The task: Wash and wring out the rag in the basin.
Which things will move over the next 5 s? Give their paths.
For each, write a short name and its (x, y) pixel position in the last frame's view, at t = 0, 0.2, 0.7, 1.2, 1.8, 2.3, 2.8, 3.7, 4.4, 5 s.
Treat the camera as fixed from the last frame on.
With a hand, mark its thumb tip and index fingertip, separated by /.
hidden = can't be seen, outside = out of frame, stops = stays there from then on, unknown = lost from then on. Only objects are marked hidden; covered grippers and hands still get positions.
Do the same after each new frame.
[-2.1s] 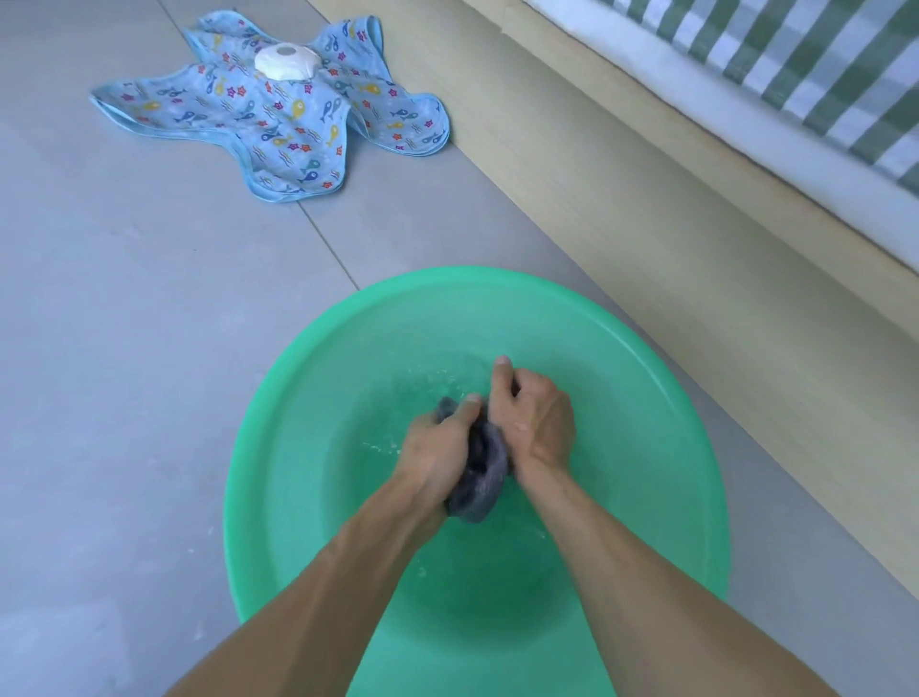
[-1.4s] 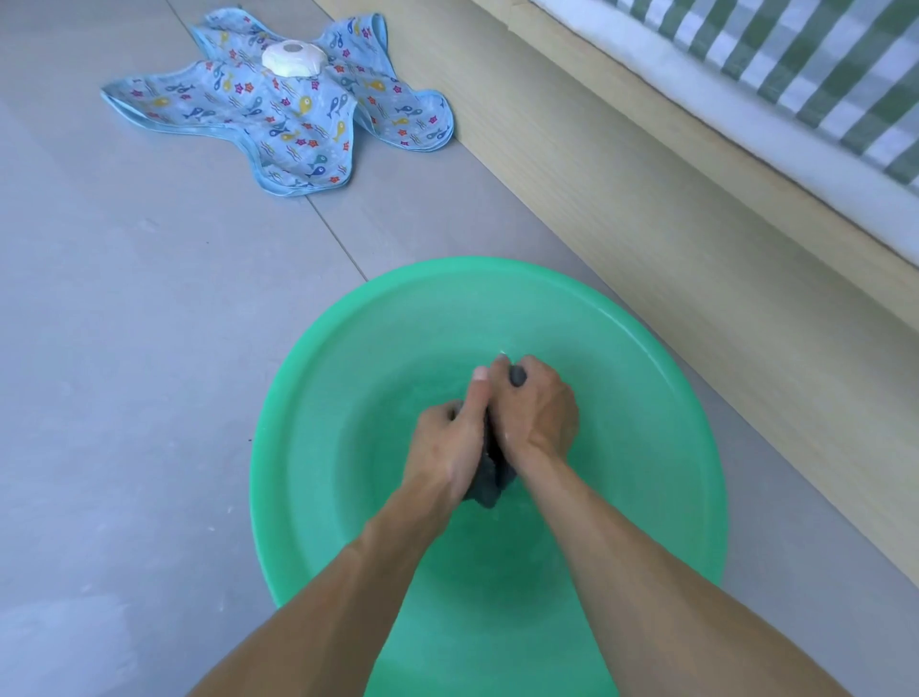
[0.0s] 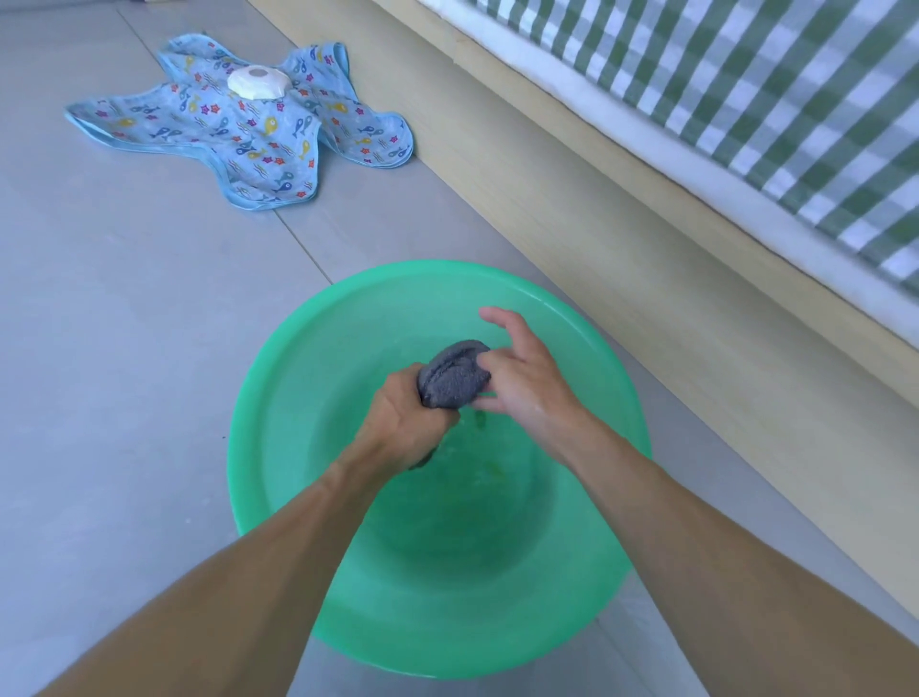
gray rag: (451, 378) (454, 390) (447, 376) (429, 408) (444, 430) (465, 416) (459, 412) (427, 427) (424, 381) (443, 359)
left hand: (451, 414)/(443, 399) (455, 433)/(442, 417) (466, 421)/(439, 391) (443, 481)/(434, 452) (395, 445)/(419, 419) (465, 479)/(447, 456) (438, 395)/(439, 390) (411, 418)/(408, 415) (401, 374)/(400, 367) (442, 393)/(429, 354)
right hand: (482, 360)/(470, 318) (503, 423)/(442, 344) (452, 395)/(454, 390) (488, 455)/(430, 362) (453, 463)/(458, 450) (478, 444)/(440, 357) (461, 429)/(461, 412) (450, 424)/(441, 414) (433, 383)/(432, 369) (447, 371)/(445, 348)

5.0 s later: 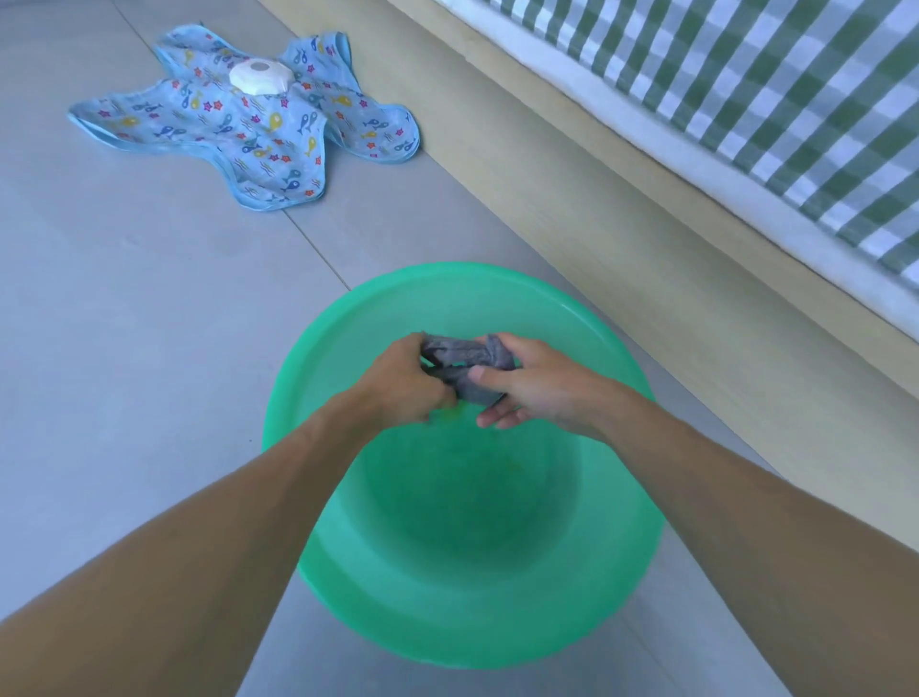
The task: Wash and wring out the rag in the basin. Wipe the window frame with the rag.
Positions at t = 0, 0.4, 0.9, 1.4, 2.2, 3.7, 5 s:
gray rag: (462, 364) (491, 327) hidden hidden hidden hidden hidden
left hand: (464, 398)/(448, 358) (400, 309)/(418, 309) unknown
right hand: (468, 376)/(464, 353) (510, 286)/(483, 284) unknown

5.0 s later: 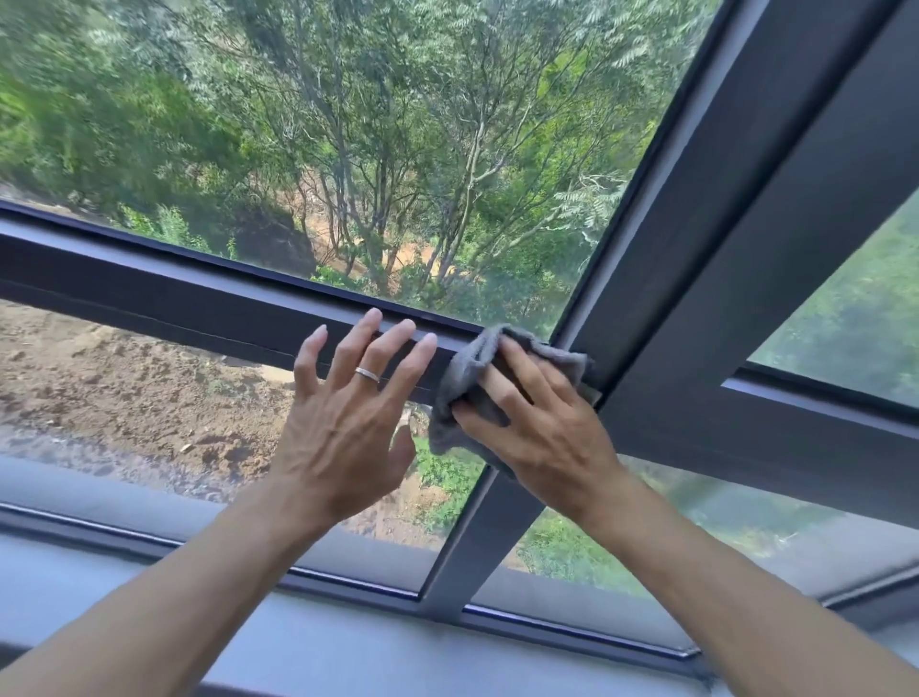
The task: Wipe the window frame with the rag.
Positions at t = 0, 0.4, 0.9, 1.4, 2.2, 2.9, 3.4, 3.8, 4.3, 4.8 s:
gray rag: (491, 379) (466, 360) (415, 343) (311, 327) (272, 305) (229, 309) (190, 298) (46, 263) (36, 260) outside
left hand: (403, 427)/(413, 340) (401, 404)/(393, 322) (356, 398)/(338, 306) (213, 395)/(214, 283) (210, 386)/(195, 273) (95, 365)/(75, 238) (10, 327)/outside outside outside outside
right hand: (487, 399)/(465, 389) (450, 379)/(418, 339) (387, 365)/(342, 336) (309, 340)/(273, 315) (242, 328)/(203, 297) (215, 326)/(174, 303) (185, 323)/(132, 290) (31, 280)/(3, 257) (21, 286)/outside outside

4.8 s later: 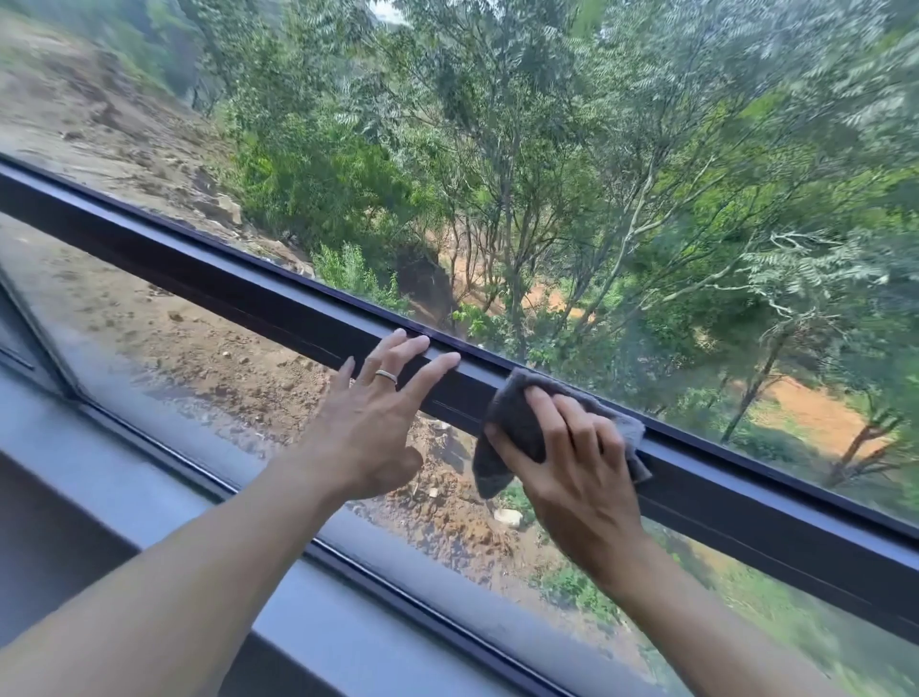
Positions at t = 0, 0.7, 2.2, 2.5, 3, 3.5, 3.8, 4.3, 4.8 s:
gray rag: (543, 424) (421, 367) (303, 314) (255, 294) (211, 269) (165, 253) (179, 262) (144, 245) (117, 232)
left hand: (415, 444)/(454, 343) (360, 408)/(368, 308) (229, 359)/(245, 264) (192, 322)/(197, 234) (151, 302)/(177, 234) (100, 291)/(129, 215) (105, 288)/(129, 211) (62, 271)/(92, 195) (61, 270)/(84, 192)
right hand: (531, 443)/(497, 407) (403, 380)/(386, 354) (299, 330)/(277, 305) (247, 296)/(234, 283) (187, 270)/(180, 254) (149, 260)/(137, 239) (172, 270)/(156, 249) (136, 256)/(118, 232) (112, 247)/(88, 216)

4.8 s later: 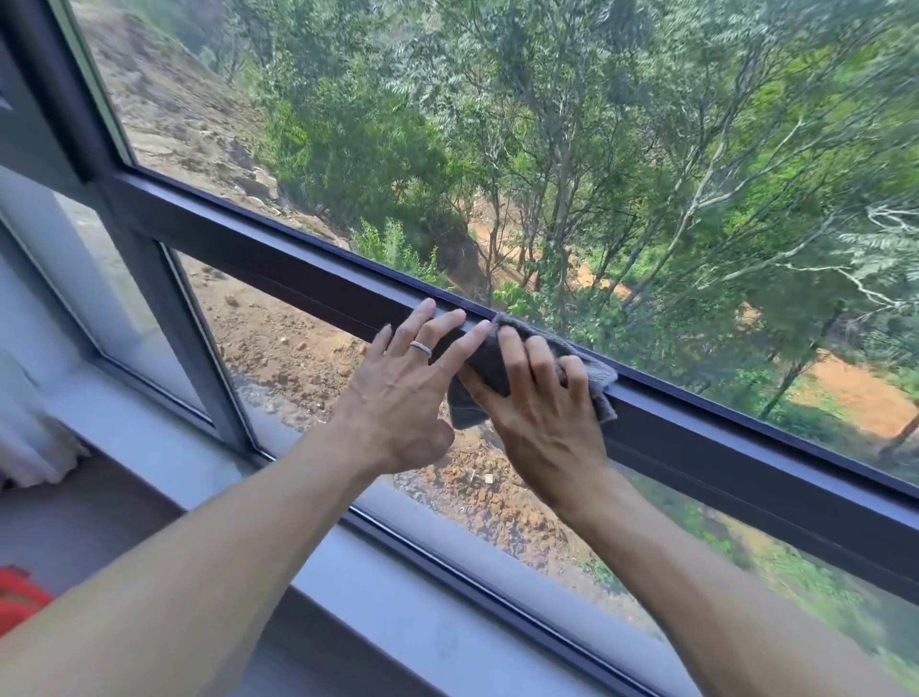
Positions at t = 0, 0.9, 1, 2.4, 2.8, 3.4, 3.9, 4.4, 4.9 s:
gray rag: (526, 368) (439, 323) (443, 332) (368, 289) (329, 274) (282, 251) (213, 228) (205, 210) (187, 205)
left hand: (446, 418)/(488, 316) (379, 361)/(394, 269) (363, 356)/(366, 263) (240, 297)/(268, 212) (216, 280)/(253, 218) (182, 275)/(209, 198) (147, 256)/(166, 178) (158, 265)/(176, 187) (105, 233)/(108, 150)
right hand: (522, 391)/(477, 342) (428, 335)/(401, 310) (444, 351)/(417, 326) (371, 317)/(333, 283) (329, 292)/(305, 271) (276, 272)/(248, 243) (218, 249)/(177, 211) (190, 218)/(180, 203) (184, 225)/(171, 203)

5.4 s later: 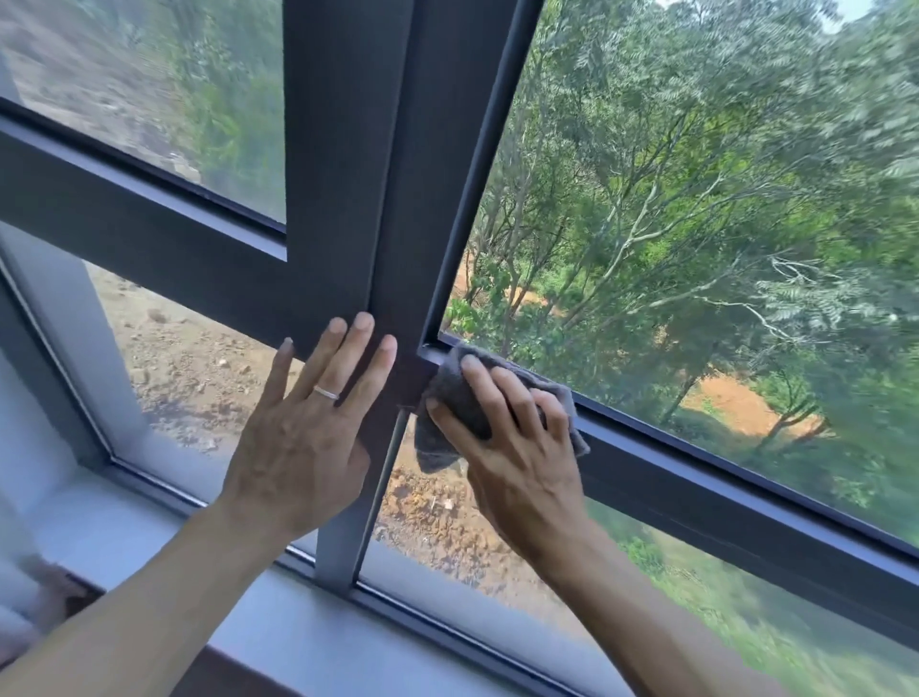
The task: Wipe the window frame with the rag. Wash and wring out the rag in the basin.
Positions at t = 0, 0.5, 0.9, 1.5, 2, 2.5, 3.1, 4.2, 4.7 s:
gray rag: (488, 402) (477, 407) (463, 400) (567, 556) outside hidden hidden hidden hidden
left hand: (339, 434)/(379, 335) (315, 442)/(334, 330) (320, 445)/(335, 336) (524, 564)/(516, 537) outside unknown
right hand: (489, 441)/(450, 397) (478, 440)/(428, 387) (465, 437)/(413, 386) (586, 577)/(571, 523) outside unknown

